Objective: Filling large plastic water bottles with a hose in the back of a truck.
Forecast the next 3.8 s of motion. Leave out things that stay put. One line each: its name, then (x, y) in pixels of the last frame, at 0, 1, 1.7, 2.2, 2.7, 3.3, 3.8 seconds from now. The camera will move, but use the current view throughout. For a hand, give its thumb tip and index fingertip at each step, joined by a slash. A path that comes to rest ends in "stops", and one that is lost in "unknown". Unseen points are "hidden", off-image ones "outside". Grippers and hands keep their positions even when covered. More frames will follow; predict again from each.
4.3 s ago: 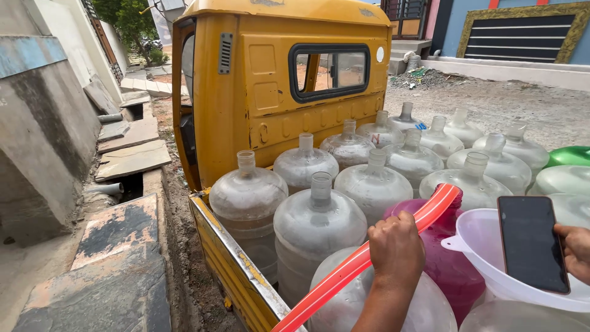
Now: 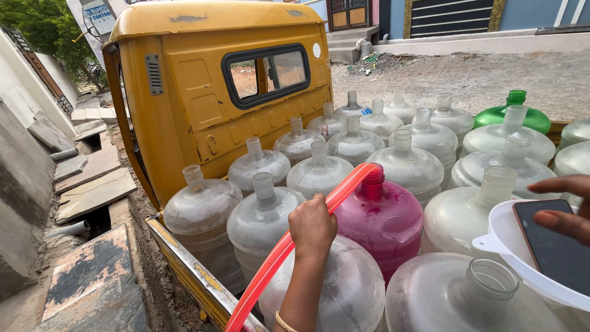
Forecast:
red-orange striped hose: (279, 254) (279, 241) (278, 239) (271, 237) (275, 241) (267, 246) (256, 259)
left hand: (324, 213)/(320, 211) (320, 206)/(316, 205) (316, 202)/(314, 203) (318, 201)/(314, 206) (321, 206)/(314, 203) (315, 205)/(311, 204) (313, 210)/(310, 208)

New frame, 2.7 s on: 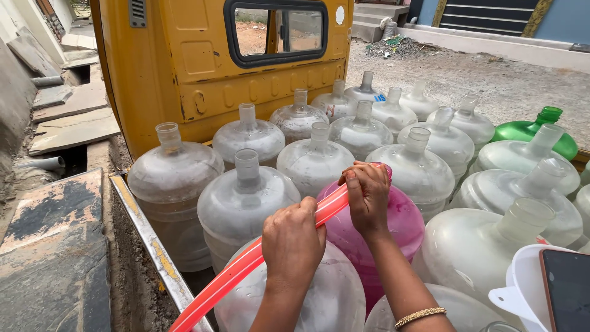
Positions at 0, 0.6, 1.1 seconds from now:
red-orange striped hose: (251, 256) (239, 260) (223, 273)

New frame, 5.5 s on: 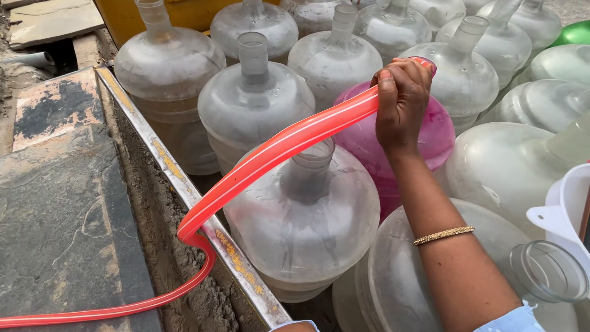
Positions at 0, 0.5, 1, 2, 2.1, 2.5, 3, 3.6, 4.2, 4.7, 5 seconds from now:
red-orange striped hose: (258, 161) (250, 167) (242, 178) (248, 174) (249, 173) (255, 175) (258, 176) (260, 179) (263, 177) stops
right hand: (385, 79)/(376, 92) (380, 83)/(371, 95) (380, 84)/(371, 96) (394, 84)/(382, 96) (395, 85)/(383, 96) (401, 85)/(385, 94) (399, 87)/(385, 96) (394, 92)/(381, 100) stops

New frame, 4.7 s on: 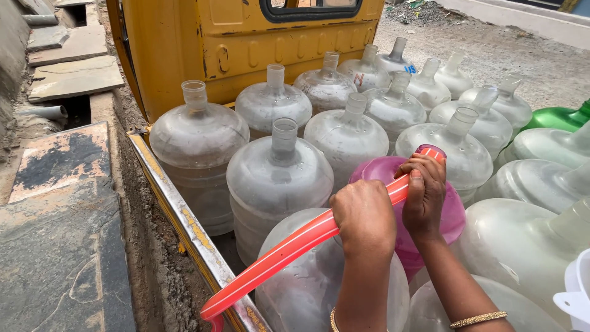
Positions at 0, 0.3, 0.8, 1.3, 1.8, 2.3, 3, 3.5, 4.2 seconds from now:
red-orange striped hose: (293, 247) (294, 249) (296, 248) (285, 253) (291, 252) (292, 251) (293, 252) (287, 257) (287, 258)

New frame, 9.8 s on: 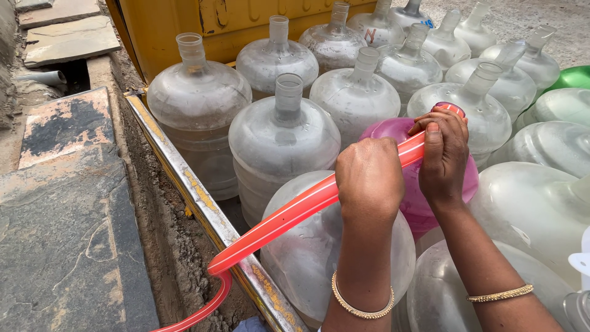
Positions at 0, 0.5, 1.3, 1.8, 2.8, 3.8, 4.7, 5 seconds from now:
left hand: (386, 163)/(387, 161) (387, 158)/(387, 161) (386, 157)/(386, 161) (383, 166)/(387, 164) (387, 175)/(389, 165) (381, 173)/(386, 165) stops

